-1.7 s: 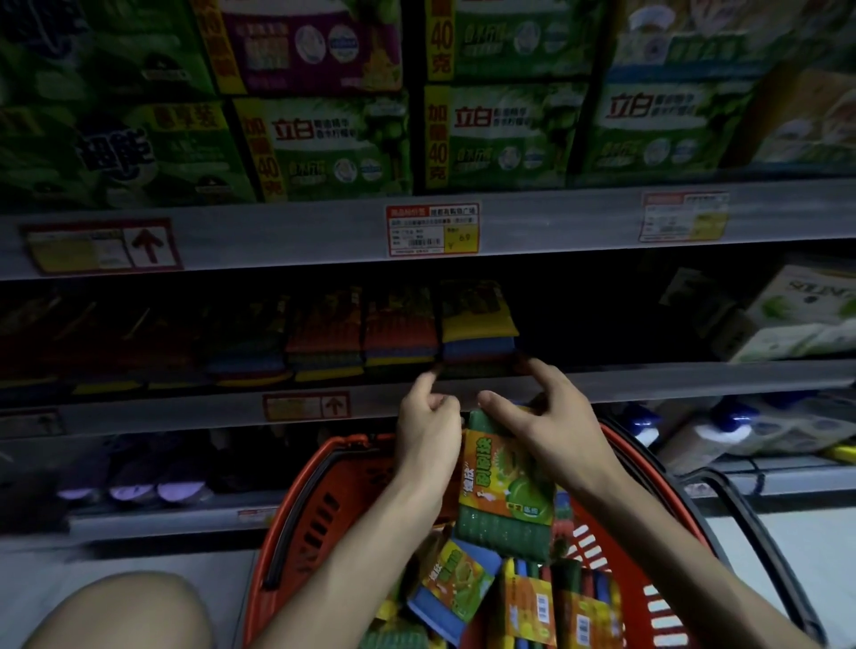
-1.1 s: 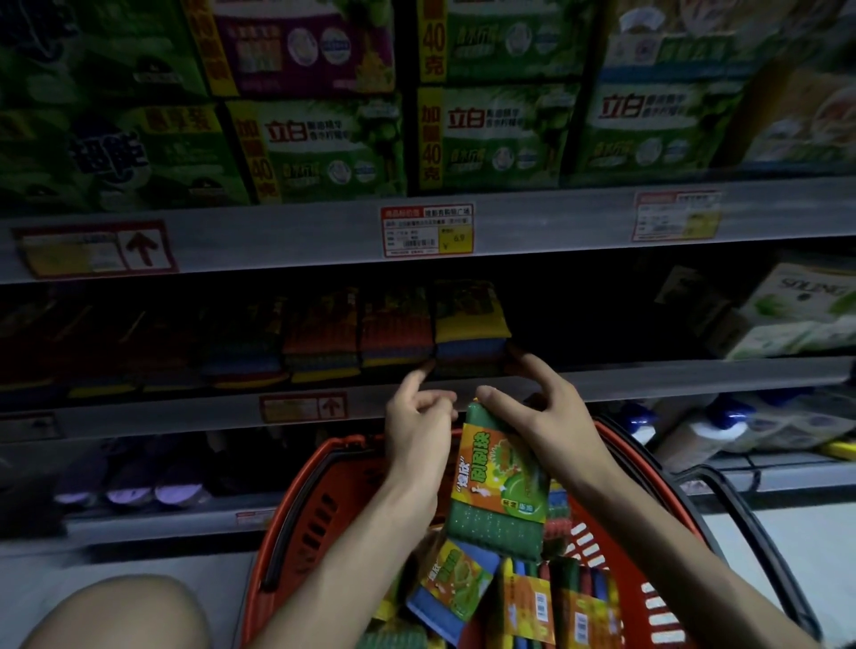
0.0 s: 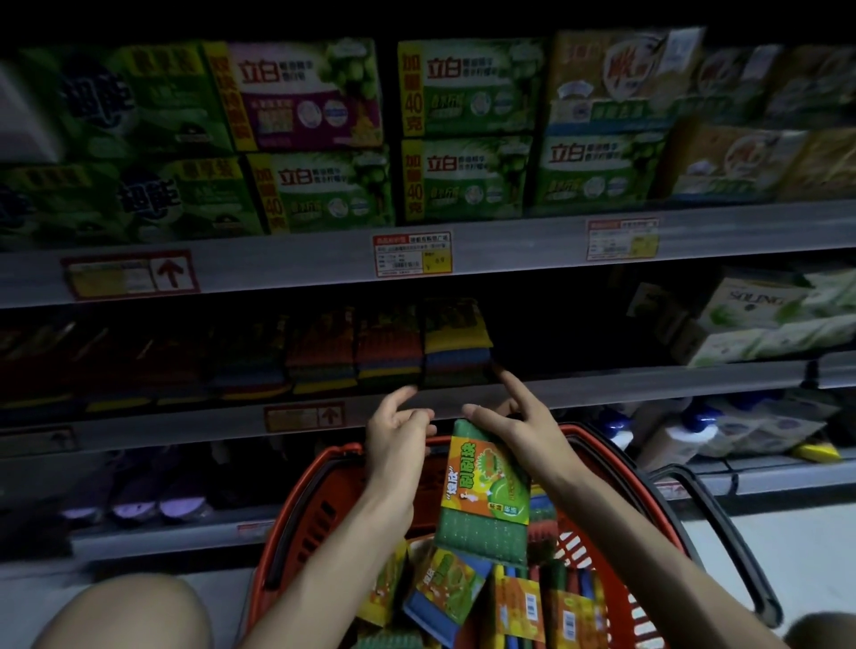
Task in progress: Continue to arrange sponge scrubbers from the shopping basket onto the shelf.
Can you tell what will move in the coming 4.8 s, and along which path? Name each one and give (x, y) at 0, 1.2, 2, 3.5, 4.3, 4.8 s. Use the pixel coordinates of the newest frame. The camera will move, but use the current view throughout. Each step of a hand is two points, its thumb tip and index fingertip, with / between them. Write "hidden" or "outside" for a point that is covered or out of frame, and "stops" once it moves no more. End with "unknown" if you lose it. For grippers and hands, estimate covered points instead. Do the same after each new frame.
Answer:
green-faced multicolor sponge pack: (486, 491) (533, 413) (553, 428) (574, 397) (556, 337) (544, 324)
left hand: (426, 410)/(418, 380) (509, 477)/(493, 379) (553, 475)/(523, 405) (542, 417)/(527, 404) (544, 383)/(526, 344) (536, 394)/(505, 347)
right hand: (465, 406)/(492, 360) (585, 466)/(592, 371) (608, 436)/(602, 389) (607, 389)/(611, 391) (576, 376)/(585, 375) (562, 362)/(575, 364)

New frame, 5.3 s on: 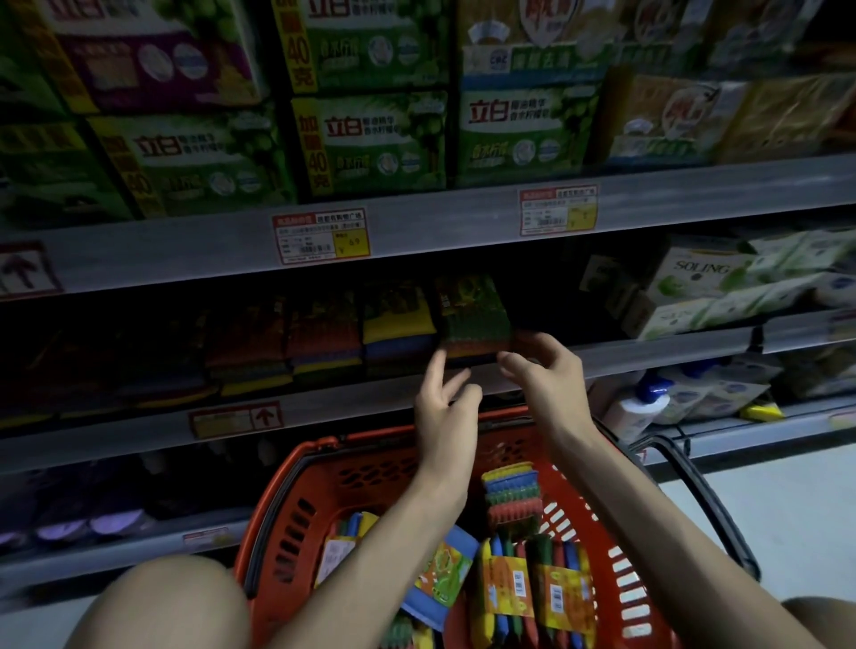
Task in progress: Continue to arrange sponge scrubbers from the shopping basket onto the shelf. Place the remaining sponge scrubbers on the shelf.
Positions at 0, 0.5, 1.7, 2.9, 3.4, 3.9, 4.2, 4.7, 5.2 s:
red-faced multicolor sponge pack: (507, 589) (507, 589) (507, 589) (507, 589) (513, 597) (508, 587) (501, 602) (441, 582) (406, 510)
yellow-and-green-faced sponge pack: (564, 593) (564, 593) (564, 593) (564, 593) (568, 599) (575, 601) (570, 610) (528, 567) (560, 498)
left hand: (474, 386)/(441, 344) (468, 378)/(436, 343) (427, 392)/(434, 369) (457, 575)/(451, 524) (484, 643)/(524, 564) (454, 611)/(523, 593) (435, 600)/(509, 585) (418, 639)/(452, 549) (430, 574)/(401, 464)
right hand: (499, 351)/(500, 335) (493, 358)/(495, 336) (491, 372)/(503, 336) (524, 548)/(535, 526) (564, 588)/(552, 541) (570, 613)/(534, 527) (578, 615)/(531, 555) (535, 583)/(552, 535) (556, 525)/(603, 485)

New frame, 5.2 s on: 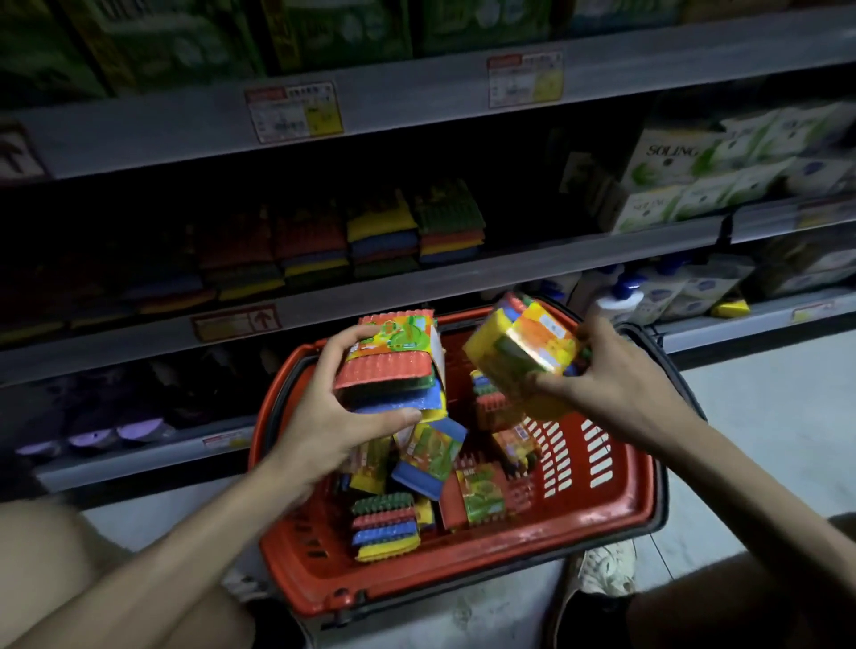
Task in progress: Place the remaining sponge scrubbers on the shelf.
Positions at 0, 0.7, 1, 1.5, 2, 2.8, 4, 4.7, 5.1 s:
red-faced multicolor sponge pack: (392, 361) (455, 370) (487, 389) (509, 378) (516, 362) (440, 359) (515, 357) (505, 352) (518, 308)
yellow-and-green-faced sponge pack: (526, 348) (592, 248) (575, 277) (579, 273) (613, 280) (504, 443) (494, 460) stops
left hand: (417, 419)/(387, 336) (426, 378)/(432, 342) (474, 391)/(462, 351) (514, 431)/(490, 341) (515, 378)/(483, 347) (439, 340)/(423, 334) (497, 353)/(492, 325) (488, 349)/(481, 321) (481, 278)/(487, 280)
right hand: (526, 379)/(569, 348) (617, 247)/(570, 256) (585, 275)/(552, 295) (591, 272)/(550, 295) (603, 271)/(571, 308) (498, 442)/(523, 418) (554, 310)/(552, 273) (565, 313)/(543, 288) (549, 319)/(544, 283)

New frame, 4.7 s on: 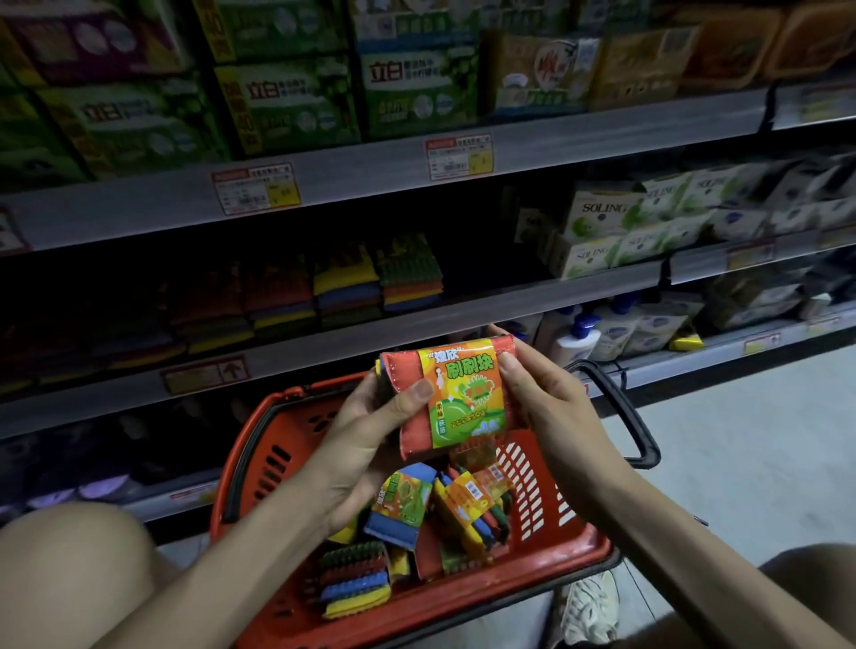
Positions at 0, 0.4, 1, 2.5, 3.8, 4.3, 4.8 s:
red-faced multicolor sponge pack: (451, 395) (461, 354) (500, 307) (480, 248) (466, 263) stops
left hand: (431, 393)/(430, 366) (422, 329)/(435, 328) (489, 341)/(472, 333) (483, 298)/(449, 273) (444, 314)/(426, 295) (425, 316)/(387, 300) (434, 316)/(399, 298)
right hand: (503, 357)/(486, 334) (486, 363)/(487, 329) (559, 267)/(560, 259) (517, 267)/(515, 262) (506, 295)/(502, 275) (500, 293)/(496, 272) (504, 299)/(500, 275)

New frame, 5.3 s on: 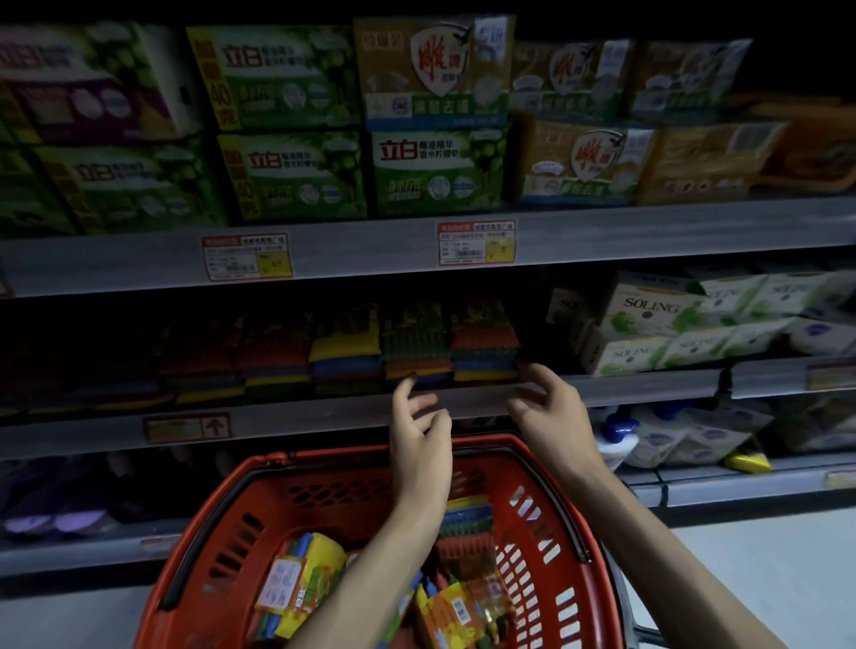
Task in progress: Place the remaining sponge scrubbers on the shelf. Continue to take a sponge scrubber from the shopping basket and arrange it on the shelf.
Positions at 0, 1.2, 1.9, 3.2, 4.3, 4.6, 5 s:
yellow-and-green-faced sponge pack: (452, 614) (452, 614) (469, 639) (449, 501) (409, 501) (409, 517) (417, 509)
left hand: (440, 406)/(412, 373) (417, 569)/(424, 511) (439, 633)/(478, 611) (404, 508)/(417, 483) (377, 510)/(378, 466) (383, 541)/(377, 462) (395, 508)/(395, 469)
right hand: (517, 401)/(521, 361) (476, 555)/(466, 506) (515, 643)/(503, 606) (471, 531)/(471, 476) (441, 493)/(424, 471) (441, 518)/(428, 486) (460, 492)/(429, 488)

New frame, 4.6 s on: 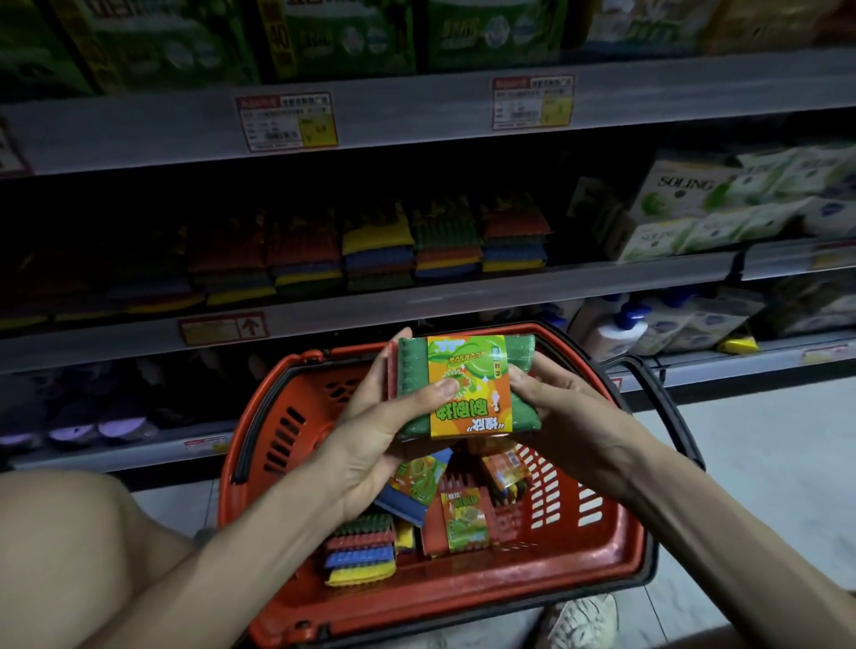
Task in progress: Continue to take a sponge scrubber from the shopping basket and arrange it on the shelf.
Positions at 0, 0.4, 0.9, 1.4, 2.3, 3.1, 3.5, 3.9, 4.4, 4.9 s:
yellow-and-green-faced sponge pack: (464, 385) (470, 379) (507, 355) (573, 289) (612, 211) (595, 221) (589, 220) stops
left hand: (454, 398)/(432, 339) (460, 371)/(448, 345) (480, 345)/(458, 322) (571, 334)/(522, 290) (603, 278)/(570, 231) (599, 272)/(561, 236) (593, 268)/(561, 235) (591, 274)/(565, 242) (511, 290)/(515, 276) (493, 273)/(505, 275)
right hand: (501, 379)/(480, 358) (516, 357)/(480, 361) (544, 338)/(534, 324) (593, 322)/(575, 321) (630, 262)/(641, 231) (624, 259)/(637, 222) (621, 266)/(625, 235) (612, 274)/(625, 242) (554, 269)/(548, 270) (538, 263)/(534, 270)

